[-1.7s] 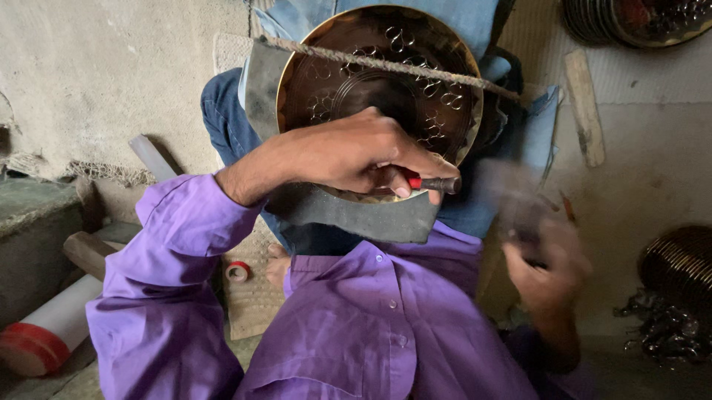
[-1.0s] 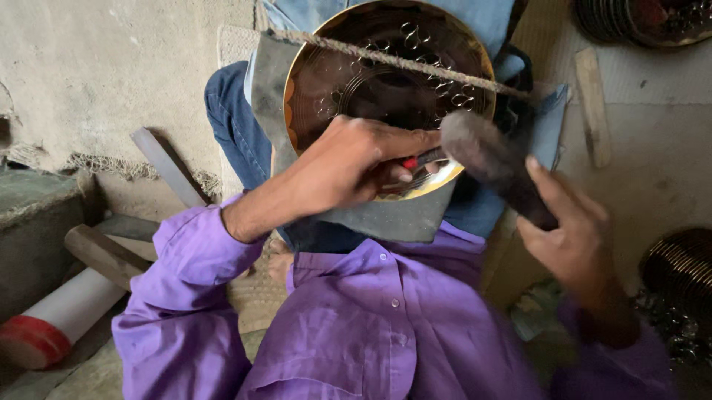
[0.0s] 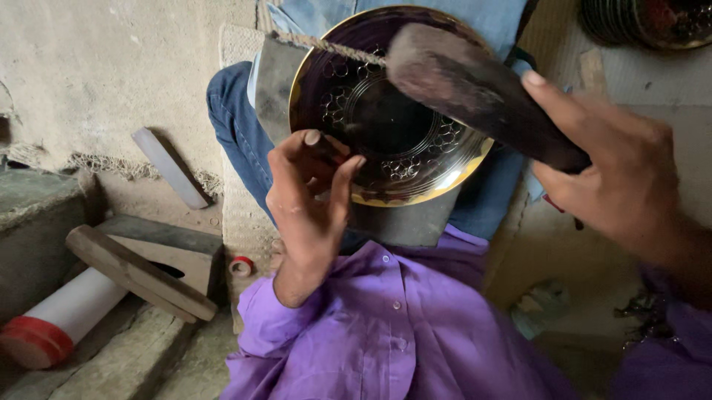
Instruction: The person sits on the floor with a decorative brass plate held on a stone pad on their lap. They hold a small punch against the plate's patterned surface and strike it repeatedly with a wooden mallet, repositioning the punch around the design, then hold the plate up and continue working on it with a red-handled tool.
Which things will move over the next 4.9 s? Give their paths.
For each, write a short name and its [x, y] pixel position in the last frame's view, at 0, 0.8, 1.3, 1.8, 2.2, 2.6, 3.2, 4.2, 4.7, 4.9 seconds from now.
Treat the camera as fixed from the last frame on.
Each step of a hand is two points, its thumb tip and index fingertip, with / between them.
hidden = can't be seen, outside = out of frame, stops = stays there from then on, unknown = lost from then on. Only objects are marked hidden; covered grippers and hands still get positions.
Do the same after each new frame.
dark wooden mallet: [484, 96] [431, 102] [463, 77] [470, 116] [495, 124] [540, 166] [516, 142] [445, 105] [460, 79] [460, 73]
metal punch with red band: [325, 148] [336, 147] [362, 135] [378, 135] [378, 123] [423, 161] [408, 145] [344, 137] [358, 136] [356, 139]
left hand: [355, 157]/[314, 135] [361, 157]/[325, 133] [375, 159]/[356, 115] [384, 161]/[383, 110] [384, 154]/[385, 100] [403, 178]/[447, 138] [385, 165]/[420, 115] [358, 155]/[336, 120] [379, 154]/[347, 120] [380, 154]/[346, 124]
right hand: [540, 156]/[536, 79] [542, 143]/[465, 66] [543, 149]/[487, 79] [546, 162]/[503, 80] [518, 188]/[527, 102] [516, 214]/[578, 167] [529, 203]/[557, 132] [530, 137]/[470, 54] [550, 139]/[499, 54] [561, 120]/[500, 55]

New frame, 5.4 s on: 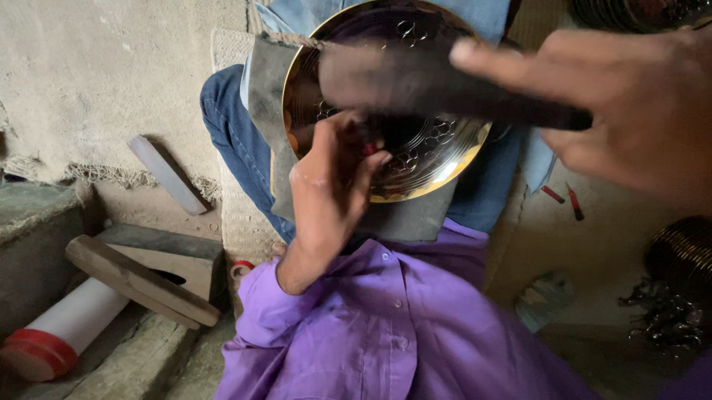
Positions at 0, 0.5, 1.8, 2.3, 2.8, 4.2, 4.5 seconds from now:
dark wooden mallet: [447, 89] [535, 81] [512, 205] [640, 138] [517, 144] [462, 73] [508, 68]
metal punch with red band: [363, 136] [410, 139] [428, 178] [415, 145] [415, 152] [373, 125] [387, 125]
left hand: [380, 154]/[356, 121] [403, 166]/[415, 114] [400, 186]/[456, 166] [390, 159]/[427, 114] [388, 164]/[434, 125] [382, 144]/[368, 103] [391, 150]/[387, 105]
right hand: [554, 127]/[488, 57] [554, 173]/[550, 77] [502, 225]/[529, 206] [557, 188]/[665, 155] [525, 193]/[556, 141] [544, 127]/[494, 37] [542, 148]/[517, 48]

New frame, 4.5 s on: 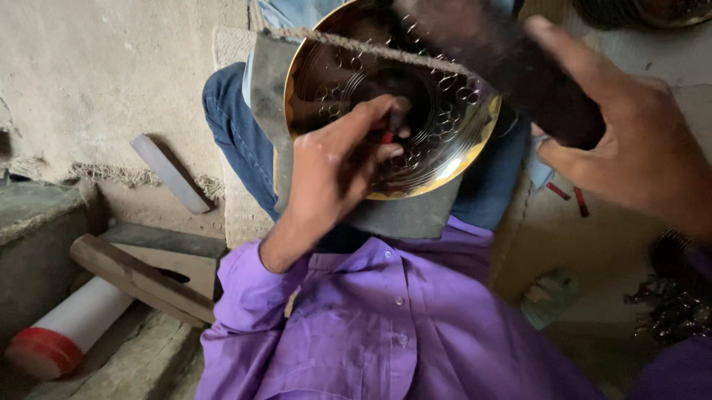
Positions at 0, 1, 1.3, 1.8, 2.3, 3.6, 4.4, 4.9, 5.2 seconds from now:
dark wooden mallet: [514, 64] [497, 105] [538, 69] [589, 138] [611, 99] [495, 100] [531, 42] [462, 81] [492, 71]
metal punch with red band: [392, 123] [288, 47] [289, 73] [319, 127] [396, 100] [397, 114] [364, 116] [359, 118] [381, 106]
left hand: [395, 149]/[392, 103] [280, 66]/[282, 33] [287, 90]/[287, 58] [325, 130]/[321, 118] [400, 125]/[397, 76] [395, 129]/[403, 84] [376, 130]/[355, 99] [378, 131]/[345, 106] [387, 120]/[378, 87]
right hand: [548, 146]/[523, 44] [450, 159]/[536, 112] [468, 132]/[549, 79] [499, 139]/[550, 119] [513, 169]/[552, 154] [560, 157]/[560, 86] [564, 117]/[538, 18] [590, 109]/[503, 61] [568, 134]/[531, 45]

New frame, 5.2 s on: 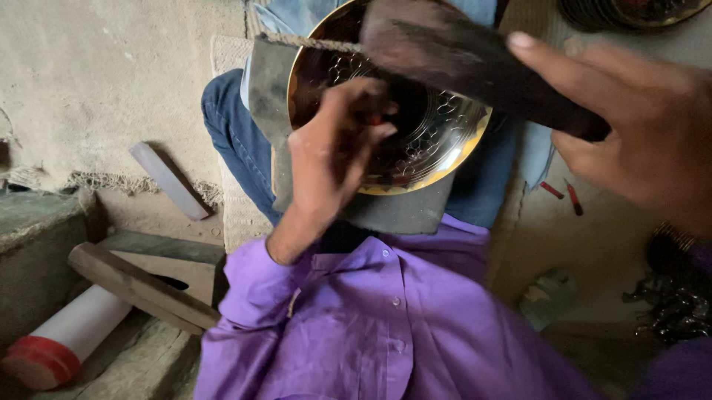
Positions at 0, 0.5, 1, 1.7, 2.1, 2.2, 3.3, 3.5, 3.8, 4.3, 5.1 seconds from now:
dark wooden mallet: [481, 71] [646, 110] [549, 121] [488, 179] [616, 208] [504, 179] [435, 86] [442, 87] [451, 61] [463, 52] [537, 132]
metal punch with red band: [375, 108] [408, 114] [424, 135] [423, 157] [432, 156] [431, 155] [345, 118] [345, 120] [356, 116] [365, 111] [425, 139]
left hand: [381, 122]/[372, 89] [400, 135]/[416, 85] [403, 148]/[439, 107] [400, 164]/[455, 138] [403, 167]/[459, 143] [402, 166]/[458, 140] [360, 128]/[333, 97] [364, 130]/[332, 103] [375, 129]/[346, 102] [379, 127]/[359, 95] [395, 154]/[438, 113]
right hand: [556, 130]/[516, 45] [565, 157]/[588, 148] [517, 184]/[567, 117] [497, 215]/[525, 182] [517, 210]/[588, 201] [506, 210]/[534, 192] [539, 127]/[473, 53] [559, 123]/[472, 63] [581, 112]/[521, 46] [568, 113]/[511, 36] [526, 197]/[557, 131]

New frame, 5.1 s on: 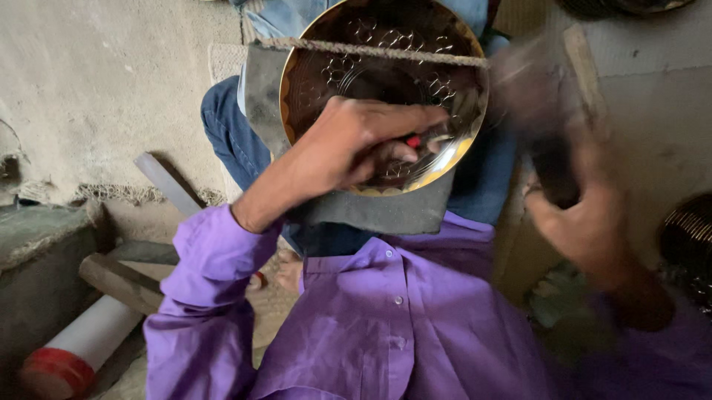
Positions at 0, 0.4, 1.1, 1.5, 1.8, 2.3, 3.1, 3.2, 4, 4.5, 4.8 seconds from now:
dark wooden mallet: [540, 124] [494, 170] [529, 97] [454, 87] [441, 84] [584, 49] [517, 173] [525, 194] [549, 147] [552, 178] [510, 128]
metal punch with red band: [425, 137] [430, 158] [403, 123] [356, 120] [349, 131] [364, 118] [432, 159] [431, 171] [423, 121] [436, 143] [425, 130]
left hand: [396, 153]/[437, 110] [398, 168]/[457, 137] [389, 141]/[409, 92] [365, 134]/[351, 99] [363, 134]/[336, 105] [377, 135]/[361, 102] [404, 172]/[453, 145] [402, 182]/[455, 162] [415, 146]/[443, 93] [416, 164]/[457, 127] [396, 148]/[441, 102]
right hand: [531, 191]/[560, 122] [509, 203]/[551, 163] [525, 171]/[550, 101] [533, 134]/[497, 48] [547, 104]/[464, 36] [553, 119]/[516, 29] [508, 207]/[537, 176] [497, 212]/[528, 190] [483, 191]/[527, 168] [520, 194]/[557, 181] [522, 190]/[557, 131]

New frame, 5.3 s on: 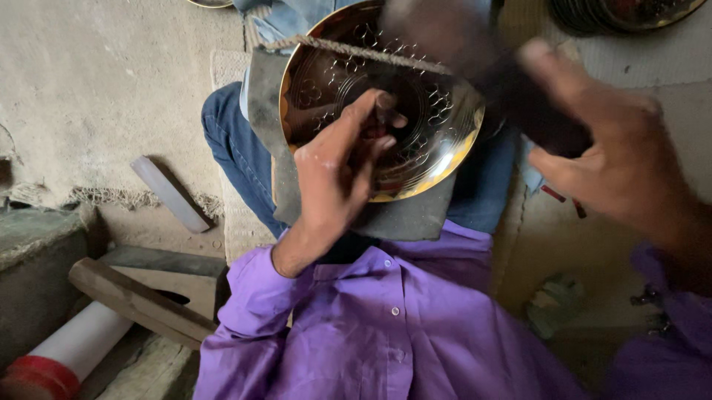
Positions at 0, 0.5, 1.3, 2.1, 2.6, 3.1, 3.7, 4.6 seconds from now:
dark wooden mallet: [489, 72] [481, 93] [538, 153] [515, 244] [534, 224] [490, 154] [449, 113] [589, 49]
metal punch with red band: [380, 116] [377, 116] [431, 142] [435, 206] [437, 188] [419, 148] [357, 134] [333, 139]
left hand: [383, 141]/[377, 96] [388, 139]/[375, 96] [414, 161]/[445, 117] [408, 206]/[459, 215] [401, 193]/[464, 184] [394, 164]/[437, 120] [363, 150]/[349, 107] [360, 150]/[324, 126]
right hand: [524, 156]/[511, 67] [554, 157]/[528, 72] [524, 202]/[553, 164] [494, 222]/[515, 227] [488, 217]/[533, 204] [503, 208]/[531, 155] [538, 151]/[480, 89] [545, 113]/[538, 33]

